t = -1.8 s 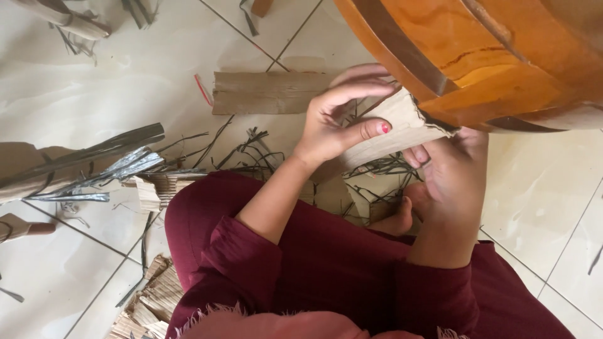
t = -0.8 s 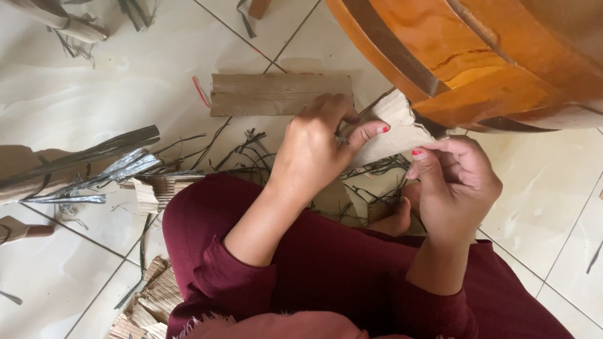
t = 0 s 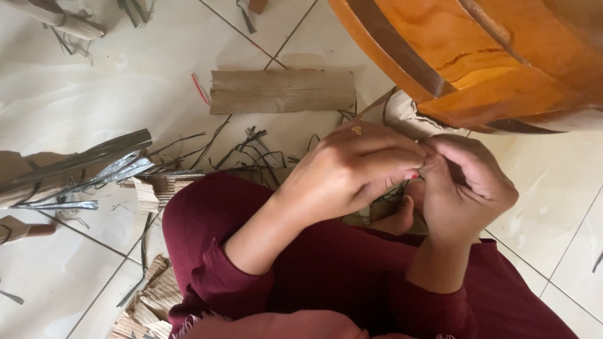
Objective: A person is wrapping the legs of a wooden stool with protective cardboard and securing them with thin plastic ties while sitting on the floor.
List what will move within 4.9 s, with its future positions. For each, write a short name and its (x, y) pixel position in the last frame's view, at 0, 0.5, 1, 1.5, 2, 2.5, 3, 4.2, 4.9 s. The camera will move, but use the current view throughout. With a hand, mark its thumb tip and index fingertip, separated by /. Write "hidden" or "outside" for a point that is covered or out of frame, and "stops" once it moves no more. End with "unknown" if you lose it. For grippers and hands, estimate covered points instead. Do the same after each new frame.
thin dark plastic tie: (387, 109) (441, 153) (421, 151) (420, 151) (406, 147) (431, 153) (415, 156) (409, 132) (407, 154)
left hand: (411, 173)/(419, 166) (413, 164)/(425, 157) (402, 158)/(418, 159) (402, 170)/(411, 172) (402, 174)/(411, 173) (399, 170)/(408, 169) (386, 149)/(390, 147) (397, 140)/(396, 130) (407, 170)/(403, 165)
right hand: (428, 140)/(428, 139) (407, 172)/(413, 169) (426, 151)/(430, 150) (421, 138)/(438, 142) (424, 147)/(412, 152) (427, 164)/(425, 159) (484, 185)/(470, 177) (432, 133)/(431, 143) (424, 138)/(423, 145)

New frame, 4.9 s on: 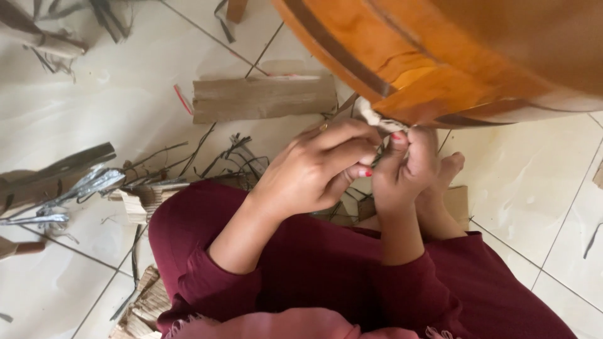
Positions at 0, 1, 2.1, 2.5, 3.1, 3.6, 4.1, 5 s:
thin dark plastic tie: (380, 151) (383, 157) (404, 141) (400, 145) (387, 156) (394, 159) (381, 155) (383, 139)
left hand: (372, 166)/(370, 162) (385, 169)/(387, 170) (389, 151)/(399, 148) (401, 151)/(399, 153) (386, 145)/(398, 139) (389, 144)/(397, 145) (374, 140)/(393, 139) (373, 156)/(358, 125)
right hand: (399, 135)/(400, 141) (390, 129)/(389, 147) (399, 201)/(389, 214) (406, 147)/(401, 155) (389, 140)/(389, 151) (389, 143)/(386, 146) (387, 141)/(384, 153) (377, 159)/(387, 161)

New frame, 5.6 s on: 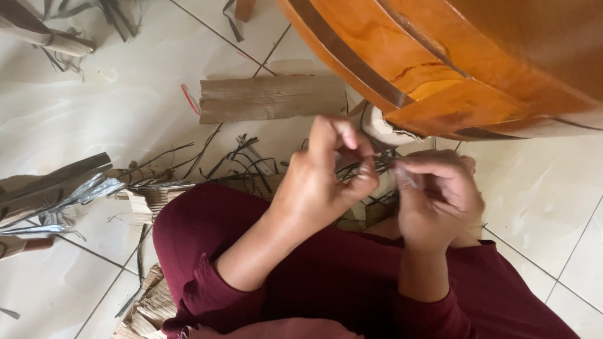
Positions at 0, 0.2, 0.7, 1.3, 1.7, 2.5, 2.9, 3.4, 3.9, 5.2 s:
thin dark plastic tie: hidden hidden hidden hidden (353, 174) (378, 180) (372, 192) (374, 165) (435, 138) (363, 176)
left hand: (367, 163)/(353, 149) (354, 154)/(336, 145) (304, 171)/(289, 151) (308, 168)/(295, 150) (308, 164)/(296, 146) (352, 178)/(351, 182) (359, 193)/(361, 194) (321, 154)/(322, 160) (304, 132)/(300, 119) (349, 173)/(370, 175)
right hand: (397, 161)/(412, 163) (414, 146)/(426, 166) (388, 176)/(387, 174) (349, 162)/(347, 160) (356, 171)/(355, 171) (404, 183)/(402, 184) (357, 201)/(368, 181) (441, 179)/(439, 173) (450, 144)/(443, 146) (373, 173)/(372, 177)

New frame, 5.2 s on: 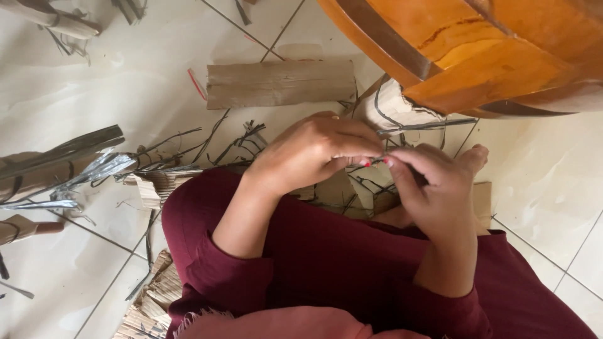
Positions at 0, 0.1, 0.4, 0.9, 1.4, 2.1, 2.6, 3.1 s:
thin dark plastic tie: (377, 160) (379, 161) (372, 171) (383, 158) (367, 158) (363, 163) (375, 155) (379, 155)
left hand: (363, 158)/(386, 159) (366, 160)/(392, 155) (359, 152)/(387, 157) (380, 153)/(382, 149) (364, 162)/(373, 160) (368, 173)/(380, 176) (359, 162)/(369, 163) (357, 162)/(358, 171)
right hand: (388, 157)/(386, 162) (390, 165)/(385, 167) (374, 184)/(373, 187) (387, 168)/(398, 150) (379, 152)/(380, 161) (384, 154)/(381, 158) (390, 144)/(385, 171) (436, 161)/(424, 165)

